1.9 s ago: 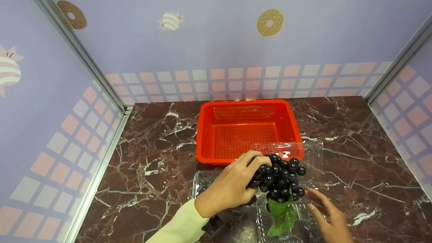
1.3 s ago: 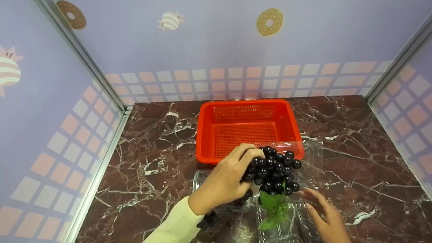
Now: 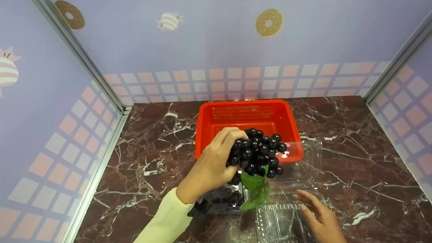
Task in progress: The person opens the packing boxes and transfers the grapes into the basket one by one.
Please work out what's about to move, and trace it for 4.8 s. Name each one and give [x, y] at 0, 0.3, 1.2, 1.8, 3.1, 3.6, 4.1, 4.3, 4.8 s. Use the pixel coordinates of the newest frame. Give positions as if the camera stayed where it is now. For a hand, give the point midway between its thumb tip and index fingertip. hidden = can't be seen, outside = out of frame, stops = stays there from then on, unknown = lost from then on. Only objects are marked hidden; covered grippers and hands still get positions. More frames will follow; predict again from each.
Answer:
black grape bunch with green leaves: [255, 157] [253, 152] [245, 137] [239, 130] [235, 128] [234, 124] [234, 128] stops
left hand: [237, 147] [236, 142] [230, 128] [227, 123] [225, 118] [224, 116] [225, 120] stops
right hand: [295, 195] [295, 196] [290, 196] [281, 198] [274, 199] [273, 200] stops

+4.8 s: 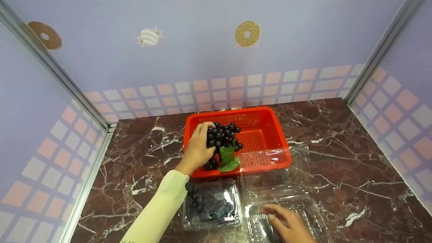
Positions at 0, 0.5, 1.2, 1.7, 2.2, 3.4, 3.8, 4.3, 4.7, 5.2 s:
left hand: [212, 134] [213, 136] [215, 134] [215, 131] [218, 131] [211, 137] [211, 140] [215, 152] [211, 172] [216, 192]
right hand: [262, 208] [262, 209] [262, 209] [262, 208] [262, 208] [261, 207] [260, 208] [257, 208] [251, 208] [248, 208]

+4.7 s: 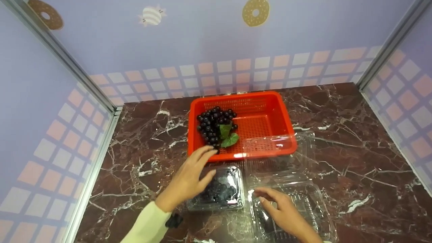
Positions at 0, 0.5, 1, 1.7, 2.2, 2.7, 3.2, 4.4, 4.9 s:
left hand: [214, 157] [219, 177] [220, 186] [220, 188] [219, 188] [220, 185] stops
right hand: [253, 192] [250, 193] [247, 195] [244, 196] [243, 195] [241, 196] [239, 193] [229, 187] [229, 186]

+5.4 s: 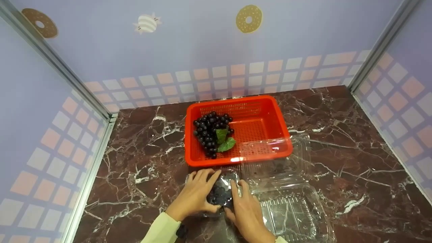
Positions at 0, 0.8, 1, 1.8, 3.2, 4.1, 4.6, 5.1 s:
small clear plastic clamshell box: [213, 192] [213, 194] [213, 194] [212, 198] stops
left hand: [218, 186] [217, 188] [217, 187] [215, 186] [213, 168] [213, 160] [215, 161] [218, 170]
right hand: [226, 191] [223, 194] [223, 193] [226, 190] [229, 198] [230, 201] stops

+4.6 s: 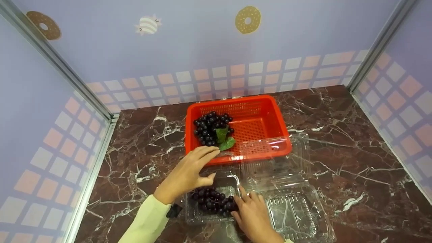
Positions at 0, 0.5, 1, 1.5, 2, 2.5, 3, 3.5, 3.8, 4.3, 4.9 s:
left hand: [215, 159] [217, 168] [219, 179] [222, 190] [224, 197] [222, 198] [220, 199] [219, 201] stops

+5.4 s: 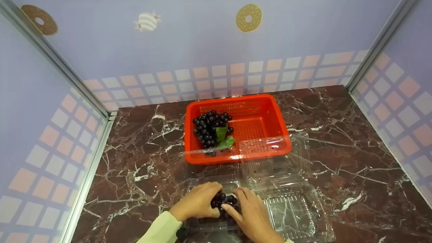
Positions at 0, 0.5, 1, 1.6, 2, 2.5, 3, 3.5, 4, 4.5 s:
small dark purple grape bunch: [221, 202] [222, 199] [222, 196] [222, 191] [221, 186] [221, 183] [223, 179] [225, 177] [225, 174] [223, 161]
left hand: [216, 201] [218, 198] [216, 195] [215, 188] [214, 184] [213, 179] [215, 176] [217, 174] [217, 169] [214, 157]
right hand: [226, 195] [226, 192] [228, 190] [230, 189] [233, 188] [236, 195] [238, 195] [240, 194] [236, 188] [239, 190]

